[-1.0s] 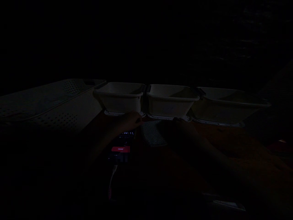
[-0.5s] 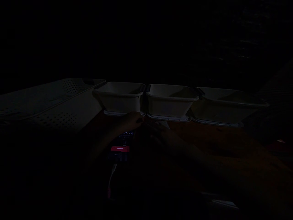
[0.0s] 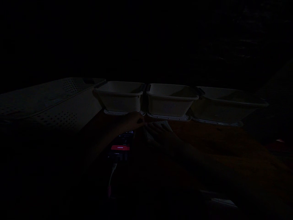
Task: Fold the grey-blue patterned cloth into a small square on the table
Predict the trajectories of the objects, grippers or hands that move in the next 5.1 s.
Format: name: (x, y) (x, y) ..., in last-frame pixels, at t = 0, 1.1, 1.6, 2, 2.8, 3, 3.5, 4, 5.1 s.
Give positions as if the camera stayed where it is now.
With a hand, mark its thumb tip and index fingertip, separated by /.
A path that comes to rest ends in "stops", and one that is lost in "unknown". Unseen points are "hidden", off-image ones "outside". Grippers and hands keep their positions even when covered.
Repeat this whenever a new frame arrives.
grey-blue patterned cloth: (157, 133) (157, 133) (157, 134) (160, 132) (159, 122) (161, 114) (161, 112) (159, 126) (159, 134)
left hand: (146, 123)/(144, 124) (145, 123)/(144, 124) (145, 123)/(144, 124) (147, 118)/(147, 119) (148, 108)/(145, 111) (148, 103)/(144, 105) (148, 105)/(144, 105) (150, 118)/(148, 121) (148, 134)/(152, 127)
right hand: (148, 141)/(146, 125) (158, 140)/(154, 133) unknown

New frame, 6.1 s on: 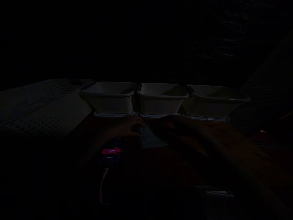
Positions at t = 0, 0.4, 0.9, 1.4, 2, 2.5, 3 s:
left hand: (141, 136)/(144, 128) (141, 136)/(145, 127) (141, 136)/(144, 127) (141, 136)/(144, 128) (140, 135)/(144, 127) (141, 136)/(144, 128) (142, 126)/(149, 124)
right hand: (164, 126)/(158, 120) (141, 146)/(141, 126) (151, 142)/(152, 126) (154, 137)/(154, 128) (145, 143)/(146, 124) (145, 143)/(144, 127) (147, 137)/(149, 121)

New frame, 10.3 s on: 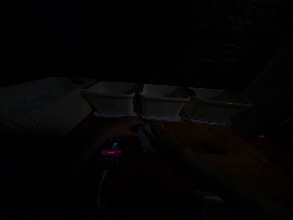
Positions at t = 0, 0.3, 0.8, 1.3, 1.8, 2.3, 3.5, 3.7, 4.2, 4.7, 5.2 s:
left hand: (140, 136)/(145, 128) (140, 135)/(145, 128) (145, 134)/(152, 129) (141, 138)/(147, 131) stops
right hand: (143, 153)/(143, 128) (144, 150)/(141, 130) (167, 128)/(163, 127) (169, 130)/(165, 129) (168, 134)/(166, 135) (162, 135)/(160, 135) (146, 135)/(150, 124) (156, 128)/(156, 121) (164, 132)/(160, 130) (166, 139)/(164, 141) (158, 145)/(158, 141)

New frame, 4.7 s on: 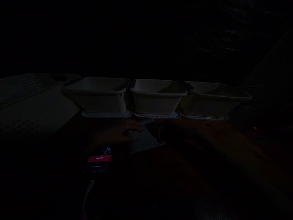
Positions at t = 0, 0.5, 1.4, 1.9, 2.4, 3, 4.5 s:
right hand: (162, 140)/(159, 141) (154, 146)/(153, 142) (151, 141)/(148, 140) (143, 150)/(144, 144) unknown

